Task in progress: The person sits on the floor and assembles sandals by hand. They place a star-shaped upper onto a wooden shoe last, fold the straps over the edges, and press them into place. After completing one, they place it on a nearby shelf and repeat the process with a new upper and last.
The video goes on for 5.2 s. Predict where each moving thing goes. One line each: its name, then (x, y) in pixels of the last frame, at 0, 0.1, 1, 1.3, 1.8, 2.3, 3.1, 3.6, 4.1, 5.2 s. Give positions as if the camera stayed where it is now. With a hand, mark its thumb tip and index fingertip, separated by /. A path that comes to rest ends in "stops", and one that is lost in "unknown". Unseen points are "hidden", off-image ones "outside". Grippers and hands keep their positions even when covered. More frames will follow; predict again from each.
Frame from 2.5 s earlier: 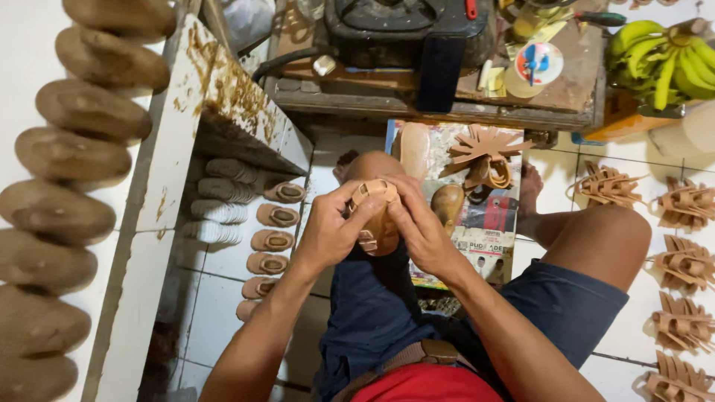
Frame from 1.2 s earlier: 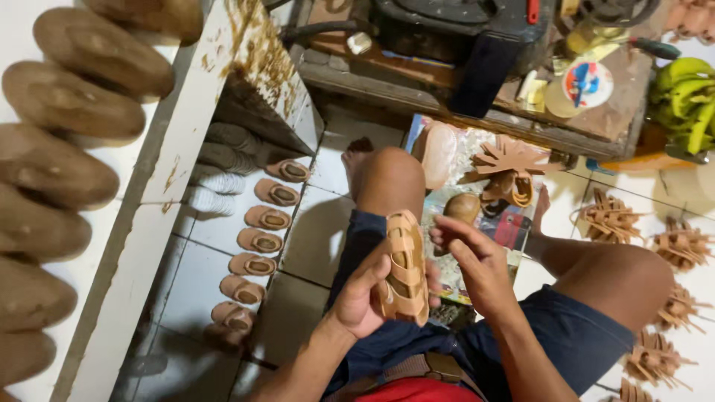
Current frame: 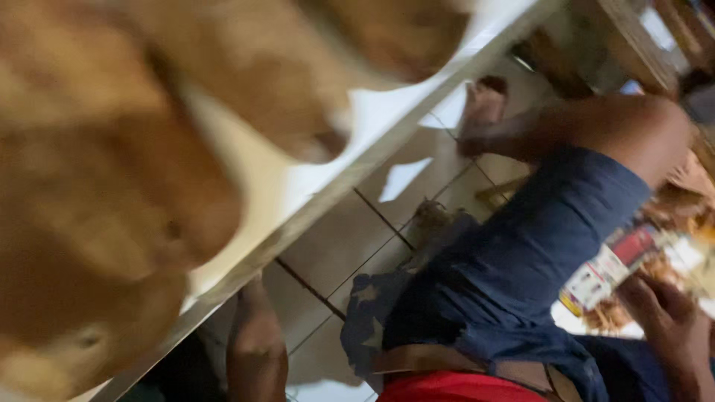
wooden shoe last: hidden hidden (620, 224) (658, 257) (713, 244) outside (665, 226) (644, 268) (667, 241) outside
tan star-shaped sandal upper: (685, 188) (685, 188) (685, 188) (685, 188) (685, 188) (685, 188) (685, 188) (703, 198) outside outside
flat tan insole: hidden hidden (686, 137) (711, 147) outside outside hidden hidden hidden outside
left hand: (237, 201)/(212, 206) (240, 217)/(210, 222) (664, 141)/(677, 101) (693, 144)/(695, 123) outside/(713, 207) outside outside/(689, 182) (631, 301)/(690, 264) (659, 265)/outside outside
right hand: (628, 274)/(621, 270) (632, 266)/(636, 253) (635, 229)/(639, 232) (706, 281)/(676, 257) outside (702, 340)/outside (708, 249)/outside outside outside outside

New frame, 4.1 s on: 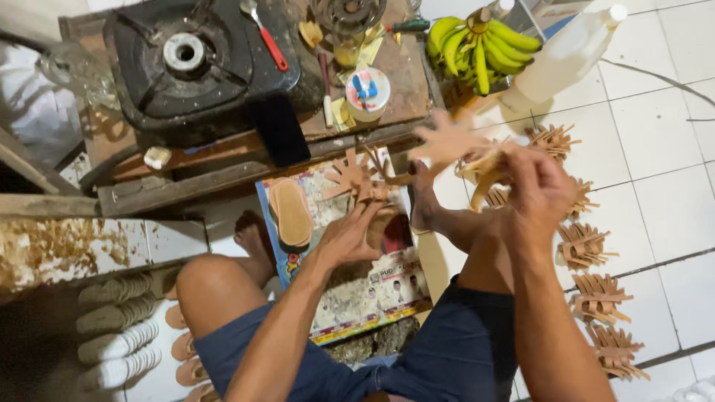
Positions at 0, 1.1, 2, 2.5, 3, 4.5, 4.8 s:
wooden shoe last: (380, 226) (372, 298) (322, 270) (348, 303) (366, 320) outside outside
tan star-shaped sandal upper: (467, 151) (426, 291) (441, 271) (345, 285) (362, 295) outside outside
left hand: (382, 255)/(385, 196) (393, 376)/(334, 253) (338, 302)/(295, 232) (350, 303)/(347, 266) (383, 343)/(380, 308) outside outside
right hand: (521, 154)/(511, 159) (390, 323)/(415, 291) (450, 288)/(457, 284) (376, 330)/(388, 332) (400, 332)/(441, 301) outside outside

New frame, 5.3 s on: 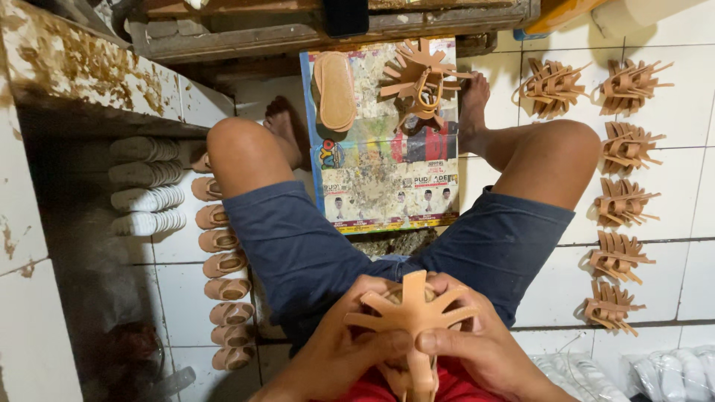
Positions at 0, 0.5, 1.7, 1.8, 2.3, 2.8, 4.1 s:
wooden shoe last: (413, 338) (410, 334) (407, 337) (407, 337) (402, 341) (379, 352) (360, 360)
tan star-shaped sandal upper: (413, 322) (409, 312) (406, 315) (407, 315) (398, 322) (368, 331) (366, 380)
left hand: (397, 340)/(396, 302) (402, 332)/(395, 294) (399, 336)/(395, 295) (397, 335)/(394, 295) (386, 343)/(380, 299) (359, 345)/(354, 293) (341, 383)/(345, 321)
right hand: (424, 335)/(416, 295) (422, 325)/(413, 286) (420, 330)/(400, 289) (419, 330)/(400, 289) (417, 335)/(402, 280) (405, 324)/(399, 323) (396, 356)/(348, 297)

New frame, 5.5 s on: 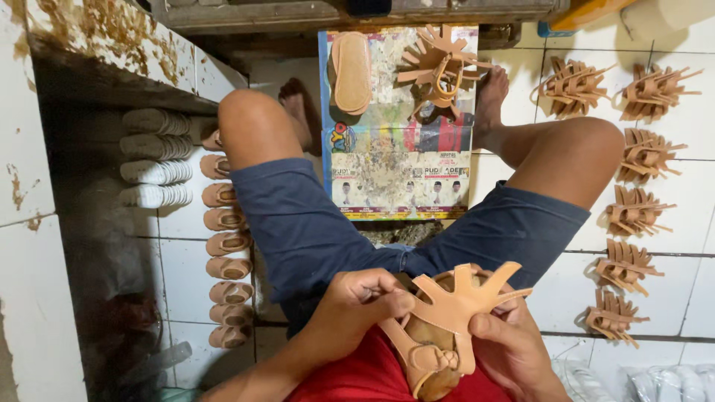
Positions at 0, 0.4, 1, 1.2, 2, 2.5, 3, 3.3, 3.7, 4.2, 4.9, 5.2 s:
wooden shoe last: (438, 333) (404, 321) (447, 343) (453, 345) (411, 330) (416, 342) (412, 347) (410, 345) (409, 346) (412, 349) (413, 376) (408, 352)
tan star-shaped sandal upper: (456, 315) (410, 288) (460, 328) (467, 331) (413, 314) (430, 330) (428, 333) (421, 331) (422, 333) (422, 343) (425, 385) (420, 344)
left hand: (403, 300)/(400, 307) (377, 284)/(395, 278) (408, 305)/(409, 314) (419, 307)/(420, 313) (405, 325)/(398, 258) (422, 334)/(419, 295) (428, 350)/(428, 297) (418, 342)/(417, 299) (417, 340)/(418, 304) (419, 358)/(411, 300) (409, 401)/(407, 359) (410, 361)/(410, 291)
right hand: (480, 320)/(457, 275) (422, 298)/(424, 274) (488, 336)/(474, 293) (495, 338)/(478, 300) (413, 338)/(430, 242) (447, 279)/(459, 279) (431, 286)/(437, 292) (437, 283)/(435, 266) (441, 324)/(430, 285) (461, 332)/(439, 308) (456, 382)/(442, 360) (500, 300)/(433, 284)

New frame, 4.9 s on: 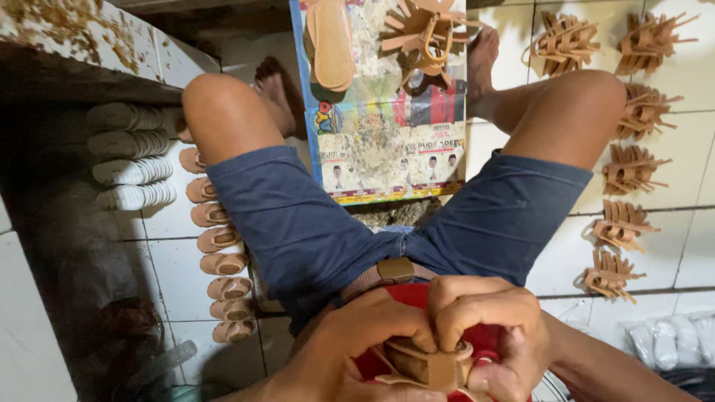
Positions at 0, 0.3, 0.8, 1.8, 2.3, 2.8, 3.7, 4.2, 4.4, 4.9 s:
wooden shoe last: (425, 364) (417, 339) (390, 327) (407, 328) (410, 325) (430, 359) (436, 331) (449, 331) (435, 328) (430, 339)
tan star-shaped sandal upper: (438, 373) (429, 331) (387, 318) (407, 318) (413, 314) (442, 360) (441, 321) (454, 323) (437, 317) (431, 332)
left hand: (423, 393)/(417, 347) (421, 349)/(414, 275) (365, 316)/(368, 274) (403, 321)/(403, 277) (411, 322)/(408, 276) outside/(451, 380) (401, 291)/(405, 301) (428, 289)/(469, 229) (405, 294)/(425, 283) (420, 297)/(429, 277)
right hand: (470, 366)/(454, 343) (512, 277)/(437, 264) (419, 278)/(409, 278) (466, 293)/(431, 252) (440, 264)/(437, 275) (467, 355)/(397, 256) (470, 323)/(451, 276) (479, 327)/(459, 274) (459, 320)/(448, 237) (454, 349)/(462, 221)

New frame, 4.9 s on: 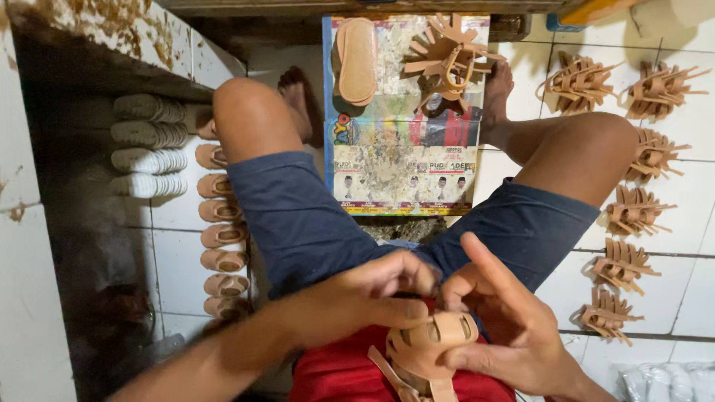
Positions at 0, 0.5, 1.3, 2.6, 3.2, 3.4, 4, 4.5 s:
wooden shoe last: (429, 355) (415, 311) (445, 216) (478, 150) (315, 157) (316, 160) (323, 164) (323, 165)
tan star-shaped sandal upper: (430, 348) (413, 310) (437, 207) (483, 139) (315, 162) (316, 165) (322, 169) (323, 171)
left hand: (423, 312)/(432, 294) (415, 304)/(424, 274) (425, 206)/(429, 185) (461, 190)/(439, 173) (325, 171)/(317, 155) stops
right hand: (452, 367)/(470, 242) (440, 302)/(463, 212) (450, 258)/(486, 226) (503, 192)/(493, 183) (327, 162)/(324, 148) (327, 157)/(335, 147) stops

